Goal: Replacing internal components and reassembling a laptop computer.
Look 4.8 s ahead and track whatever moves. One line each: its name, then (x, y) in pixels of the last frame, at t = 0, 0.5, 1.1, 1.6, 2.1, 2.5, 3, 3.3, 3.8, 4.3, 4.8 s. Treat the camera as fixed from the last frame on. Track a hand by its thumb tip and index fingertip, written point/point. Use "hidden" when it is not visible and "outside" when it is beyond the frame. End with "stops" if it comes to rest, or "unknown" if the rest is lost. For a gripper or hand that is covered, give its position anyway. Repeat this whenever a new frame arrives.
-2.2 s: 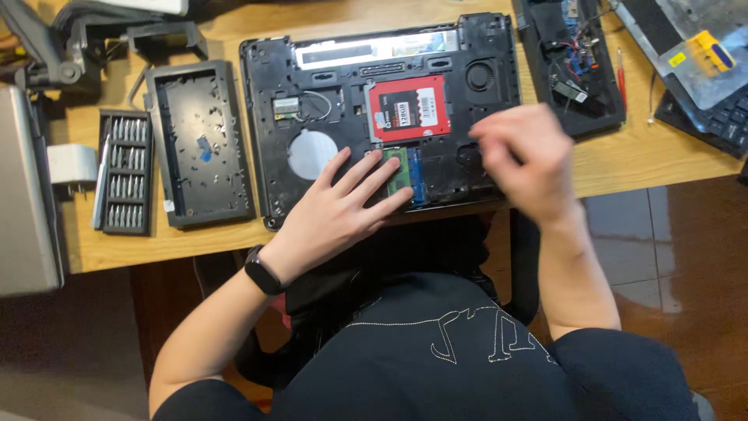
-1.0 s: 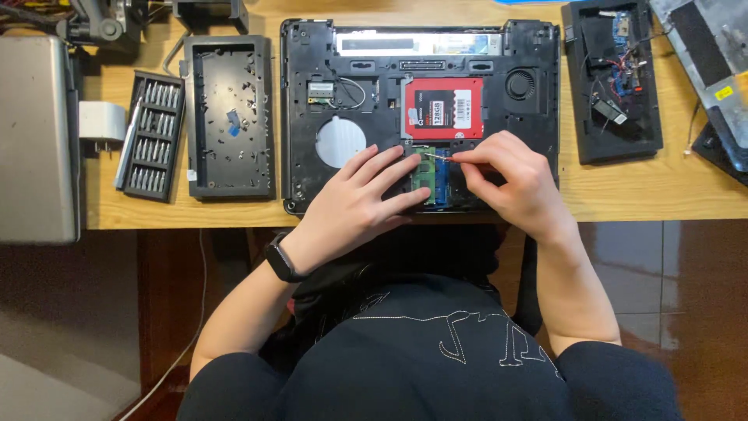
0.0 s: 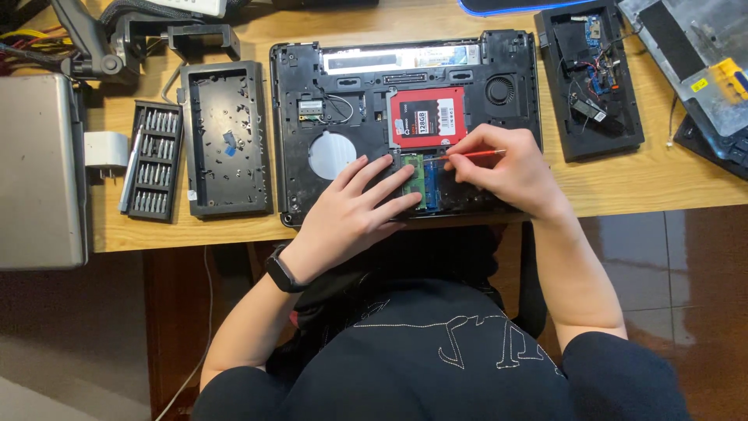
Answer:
red-handled precision tool: (470, 154) (471, 157) (470, 158) (472, 160) (472, 160) (472, 174) (657, 146) (655, 135) (651, 117) stops
yellow and blue screwdriver: (732, 80) (732, 80) (732, 80) (732, 80) (732, 80) (732, 80) (732, 80) (732, 80) (731, 71) (692, 74) (689, 73)
left hand: (396, 229)/(418, 193) (395, 231)/(419, 193) (395, 228)/(418, 196) (400, 228)/(420, 195) (399, 228)/(419, 195) (399, 229)/(407, 198) (366, 230)/(376, 189) (348, 225)/(344, 179) (310, 227)/(303, 195) (310, 223)/(303, 196) (408, 224)/(415, 183)
right hand: (456, 162)/(452, 155) (453, 165)/(444, 157) (451, 165)/(442, 159) (451, 168)/(441, 161) (451, 168)/(442, 163) (453, 179)/(446, 171) (623, 133)/(623, 123) (647, 131)/(649, 124) (673, 115)/(709, 83) (706, 83)/(719, 59) (681, 86)/(680, 79)

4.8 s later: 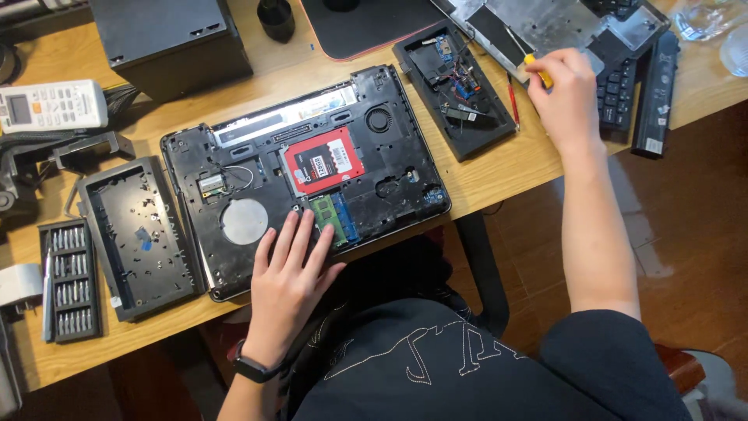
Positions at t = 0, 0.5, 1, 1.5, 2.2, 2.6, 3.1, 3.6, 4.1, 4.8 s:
yellow and blue screwdriver: (535, 68) (502, 88) (498, 96) (495, 104) stops
power jack cable with white connector: hidden hidden hidden (410, 206) (349, 230) (342, 241) (346, 241) (353, 245) (525, 79) hidden
laptop bottom cover: (549, 26) (549, 26) (549, 26) (549, 26) (549, 26) (549, 26) (549, 26) (549, 26) (549, 26) (533, 18)
left hand: (337, 263)/(328, 225) (333, 258)/(329, 223) (333, 258)/(329, 223) (358, 254)/(332, 206) (329, 248)/(368, 243) (324, 239)/(370, 242) (334, 248)/(367, 241) (352, 260)/(365, 251) (343, 263)/(364, 257) (361, 260)/(382, 260)
right hand: (535, 79)/(531, 74) (512, 93)/(512, 85) (478, 87)/(482, 82) (419, 205)/(406, 196) (366, 224)/(362, 209) (365, 216)/(364, 203) (364, 216)/(362, 198) (361, 223)/(353, 205) (545, 53)/(548, 49) (521, 88)/(533, 58)

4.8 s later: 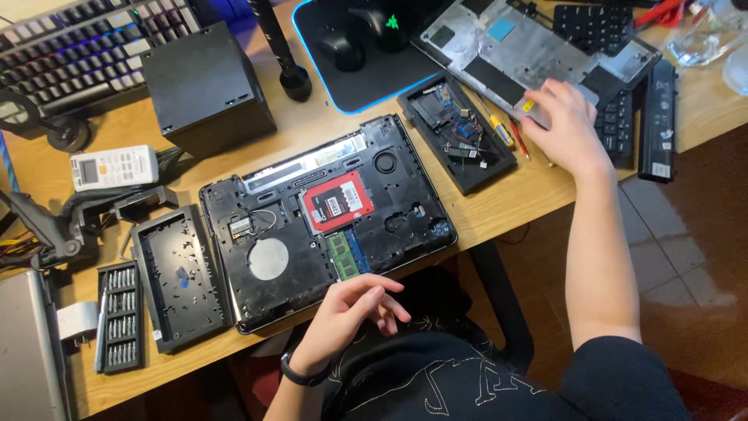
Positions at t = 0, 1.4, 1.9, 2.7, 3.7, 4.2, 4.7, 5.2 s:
laptop bottom cover: (526, 61) (298, 227) (435, 166) (313, 268) (322, 225) (325, 228) (325, 223) (329, 221)
left hand: (378, 288)/(398, 288) (308, 300)/(320, 281) (356, 314)/(383, 294) (183, 320)/(205, 280) (245, 254)/(213, 240) (231, 218)/(198, 197) (231, 189)/(227, 177) (234, 184)/(222, 174)
right hand: (523, 122)/(532, 95) (449, 291)/(431, 203) (459, 261)/(449, 249) (415, 247)/(416, 197) (419, 276)/(408, 217) (420, 250)/(408, 213) (413, 243)/(399, 208) (411, 203)/(398, 181)

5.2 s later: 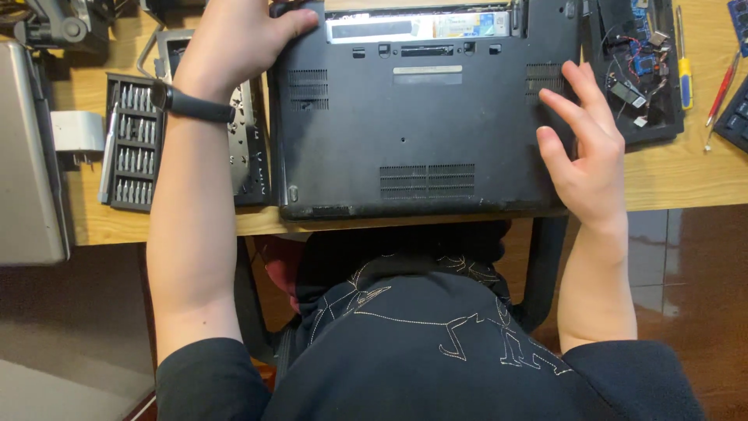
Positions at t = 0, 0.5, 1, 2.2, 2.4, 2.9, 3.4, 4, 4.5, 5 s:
yellow and blue screwdriver: (685, 77) (685, 77) (685, 77) (685, 77) (685, 77) (684, 60) (705, 15) (595, 10) (511, 6) (395, 23)
left hand: (314, 18)/outside (309, 24)/outside (309, 33)/(302, 11) (424, 207)/(445, 172) (419, 202)/(443, 167) (457, 232)/(447, 169) (461, 221)/(467, 163) stops
right hand: (544, 133)/(546, 98) (542, 132)/(546, 97) (540, 135)/(540, 99) (474, 222)/(464, 183) (524, 186)/(518, 172) (685, 68)/(695, 60) (680, 25)/(695, 9) outside (489, 15)/(496, 10) (386, 37)/(385, 26)

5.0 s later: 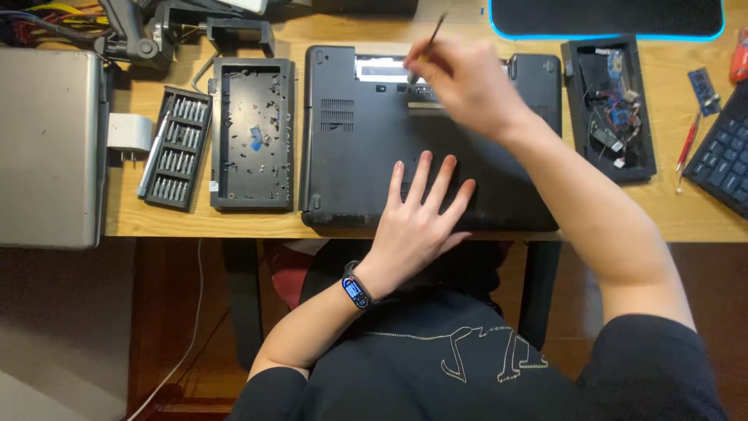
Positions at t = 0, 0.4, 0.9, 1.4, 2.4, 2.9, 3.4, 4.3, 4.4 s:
yellow and blue screwdriver: (422, 58) (373, 44) (315, 26) outside (347, 65) (348, 160) (339, 266) (435, 240) (419, 222)
left hand: (463, 237)/(470, 182) (462, 236)/(469, 179) (463, 234)/(467, 180) (466, 230)/(470, 177) (469, 238)/(477, 187) (472, 238)/(467, 179) (464, 236)/(481, 185) (380, 240)/(368, 186) (379, 237)/(369, 184)
right hand: (413, 69)/(412, 61) (369, 38)/(369, 33) (316, 36)/(317, 30) outside (333, 79)/(339, 70) (340, 164)/(338, 153) (348, 248)/(364, 204) (413, 233)/(420, 234) (419, 221)/(426, 221)

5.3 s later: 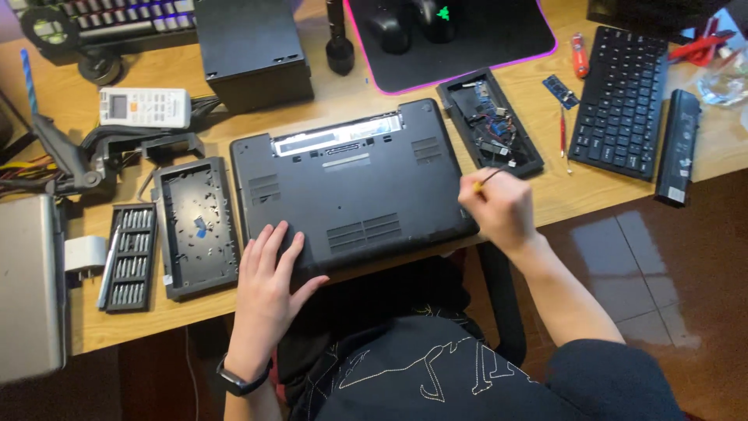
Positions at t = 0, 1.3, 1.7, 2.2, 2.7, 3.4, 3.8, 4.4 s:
yellow and blue screwdriver: (478, 186) (435, 81) (436, 77) (430, 136) (455, 215) (461, 159) (428, 104) (536, 94)
left hand: (323, 277)/(299, 235) (323, 275)/(300, 232) (321, 276)/(298, 233) (354, 269)/(328, 219) (421, 258)/(408, 210) (294, 232)/(268, 194) (288, 197)/(274, 170) (284, 217)/(280, 193)
right hand: (462, 182)/(469, 186) (421, 84)/(429, 88) (416, 80)/(421, 86) (419, 162)/(412, 147) (434, 254)/(437, 228) (443, 181)/(444, 161) (414, 139)/(415, 119) (546, 117)/(525, 104)

